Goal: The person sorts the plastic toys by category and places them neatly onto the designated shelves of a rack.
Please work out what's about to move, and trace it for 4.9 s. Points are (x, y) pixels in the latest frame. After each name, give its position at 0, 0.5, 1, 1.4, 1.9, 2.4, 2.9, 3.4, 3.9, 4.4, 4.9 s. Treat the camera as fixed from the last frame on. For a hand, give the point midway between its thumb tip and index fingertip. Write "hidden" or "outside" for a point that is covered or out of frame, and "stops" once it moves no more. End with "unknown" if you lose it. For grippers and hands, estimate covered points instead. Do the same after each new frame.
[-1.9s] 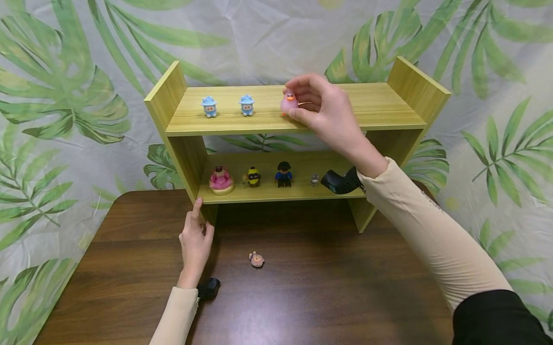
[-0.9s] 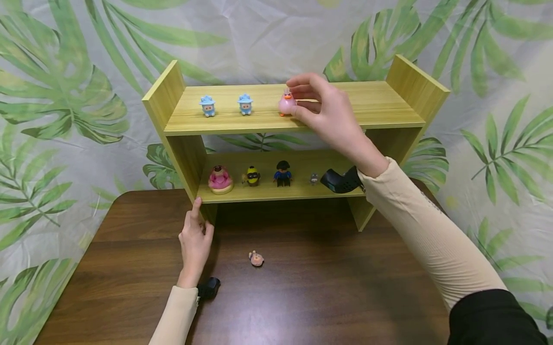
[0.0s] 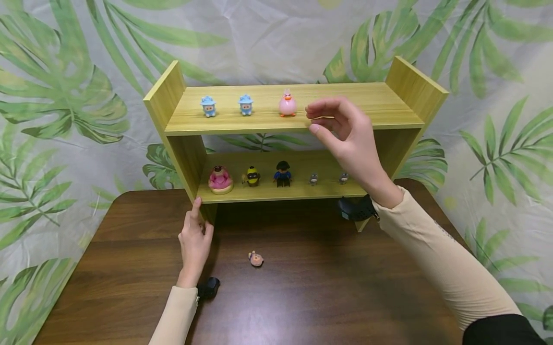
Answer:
right hand: (315, 120) (310, 147) (295, 182) (286, 205) (277, 217) (274, 225) (270, 240) (265, 254) (259, 257) (258, 259) (263, 255)

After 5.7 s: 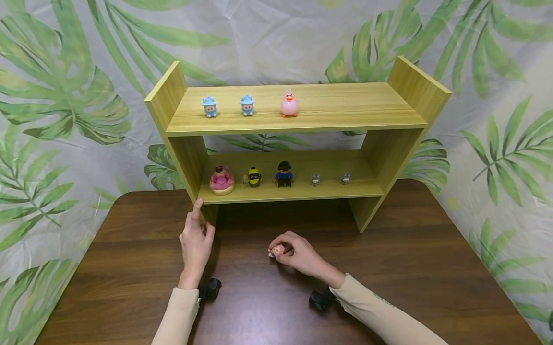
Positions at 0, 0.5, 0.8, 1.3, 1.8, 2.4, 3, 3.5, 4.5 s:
pink lion-hooded figurine: (276, 251) (281, 247) (284, 242) (290, 232) (296, 223) (300, 214) (307, 204) (315, 192) (324, 175)
right hand: (276, 251) (280, 244) (284, 238) (288, 228) (294, 218) (299, 210) (306, 199) (315, 187) (323, 170)

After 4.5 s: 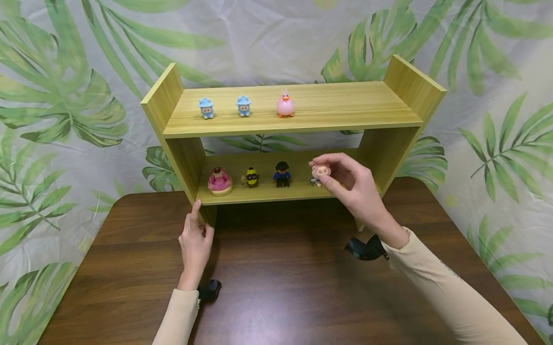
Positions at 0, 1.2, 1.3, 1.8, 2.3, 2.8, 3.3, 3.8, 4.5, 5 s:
pink lion-hooded figurine: (321, 174) (341, 130) (341, 127) (344, 110) (342, 104) (341, 101) stops
right hand: (320, 170) (342, 125) (343, 122) (346, 105) (343, 99) (341, 96) (341, 96) (354, 95) (378, 114) (374, 143)

